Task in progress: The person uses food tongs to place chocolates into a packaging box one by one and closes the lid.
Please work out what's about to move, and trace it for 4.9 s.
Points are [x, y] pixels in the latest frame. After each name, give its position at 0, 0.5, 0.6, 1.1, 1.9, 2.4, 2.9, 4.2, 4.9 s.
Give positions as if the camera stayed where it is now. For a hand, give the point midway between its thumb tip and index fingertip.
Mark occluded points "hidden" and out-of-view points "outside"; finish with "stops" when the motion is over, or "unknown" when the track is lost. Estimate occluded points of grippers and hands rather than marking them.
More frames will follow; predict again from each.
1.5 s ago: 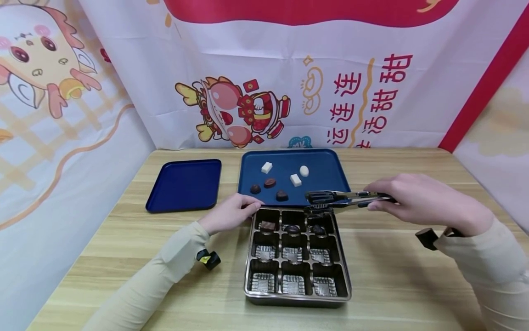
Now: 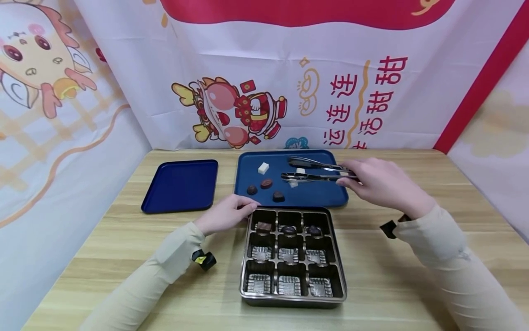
black and steel food tongs: [321, 172] [302, 184] [301, 186] [301, 187] [299, 190] [299, 188] [303, 184] [309, 178] [304, 189]
dark heart-shaped chocolate: [279, 197] [279, 197] [279, 197] [279, 197] [277, 197] [276, 195] [279, 190] [281, 181] [272, 194]
right hand: [333, 177] [315, 188] [314, 190] [314, 192] [312, 194] [313, 192] [316, 190] [322, 184] [321, 193]

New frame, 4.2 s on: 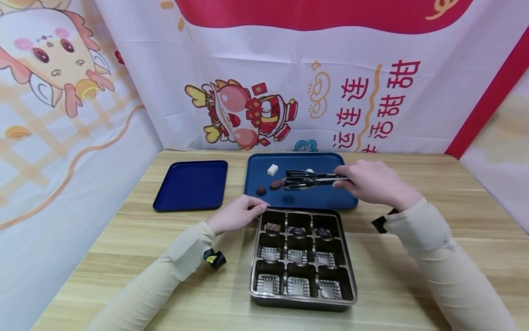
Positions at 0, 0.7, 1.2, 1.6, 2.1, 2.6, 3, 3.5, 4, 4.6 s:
black and steel food tongs: [319, 179] [315, 190] [308, 211] [306, 221] [304, 227] [301, 230] [305, 222] [318, 181] [311, 170] [300, 171]
dark heart-shaped chocolate: [291, 182] [282, 194] [275, 219] [273, 233] [272, 245] [270, 251] stops
right hand: [333, 186] [331, 194] [326, 209] [323, 220] [323, 228] [321, 229] [319, 220] [331, 184] [320, 173] [312, 172]

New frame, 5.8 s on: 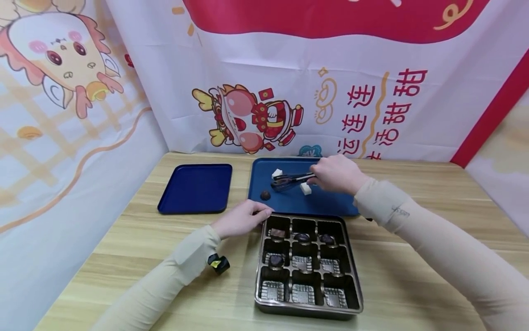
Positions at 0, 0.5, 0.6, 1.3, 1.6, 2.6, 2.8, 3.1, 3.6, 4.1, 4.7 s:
black and steel food tongs: [298, 179] [305, 178] [309, 178] [326, 182] [334, 187] [340, 231] [340, 235] [340, 240] [336, 243] [337, 239] [344, 198]
brown oval ridged chocolate: [279, 183] [284, 179] [287, 178] [296, 180] [301, 186] [302, 233] [302, 240] [303, 247] [302, 257] [303, 264] [303, 264]
right hand: [308, 182] [320, 183] [324, 183] [337, 188] [348, 196] [356, 234] [360, 239] [360, 244] [357, 248] [356, 243] [358, 207]

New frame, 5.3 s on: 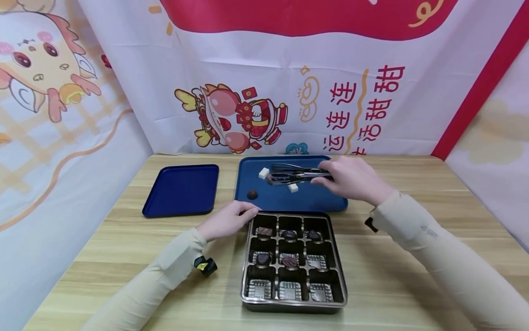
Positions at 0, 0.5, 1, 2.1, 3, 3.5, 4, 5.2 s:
black and steel food tongs: [302, 174] [278, 179] [272, 183] [283, 185] [295, 180] [316, 178] [332, 196] [353, 229]
dark round chocolate: [252, 195] [252, 195] [253, 193] [263, 189] [269, 181] [286, 177] [296, 199] [315, 239]
right hand: [316, 182] [291, 182] [283, 186] [292, 190] [309, 188] [325, 184] [341, 201] [368, 233]

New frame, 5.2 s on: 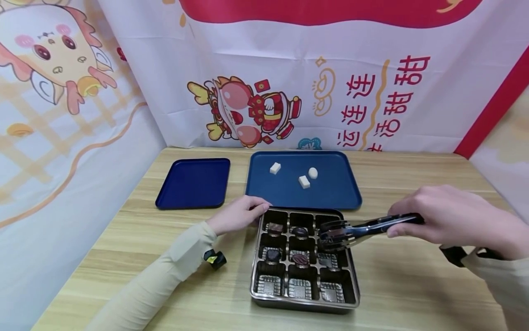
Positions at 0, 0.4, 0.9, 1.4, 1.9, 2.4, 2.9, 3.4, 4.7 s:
black and steel food tongs: [369, 229] [367, 235] [363, 237] [363, 237] [364, 216] [359, 179] [344, 166] [335, 171] [337, 165]
dark round chocolate: [327, 238] [328, 245] [328, 252] [329, 261] stops
white oval chocolate: [312, 173] [312, 173] [312, 173] [312, 173] [312, 173] [312, 173] [312, 173] [314, 171] [315, 160]
right hand: [385, 234] [386, 240] [382, 242] [379, 242] [375, 219] [373, 192] [352, 182] [341, 185] [344, 178]

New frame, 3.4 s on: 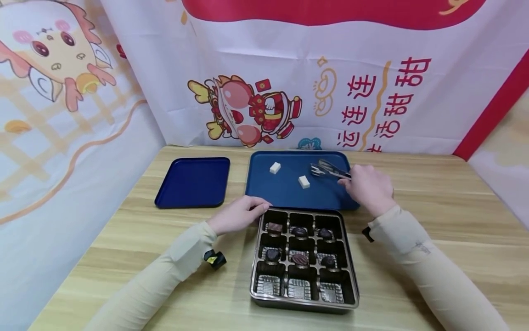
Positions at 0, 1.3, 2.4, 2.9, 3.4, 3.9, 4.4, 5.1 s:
black and steel food tongs: [336, 172] [337, 165] [336, 159] [328, 163] [332, 172] [328, 188] [324, 211] [310, 244]
white oval chocolate: [314, 171] [315, 160] [305, 151] [291, 158] [287, 167] [280, 190] [278, 223] [268, 266]
right hand: [341, 186] [344, 178] [339, 169] [337, 174] [341, 178] [339, 192] [337, 209] [322, 236]

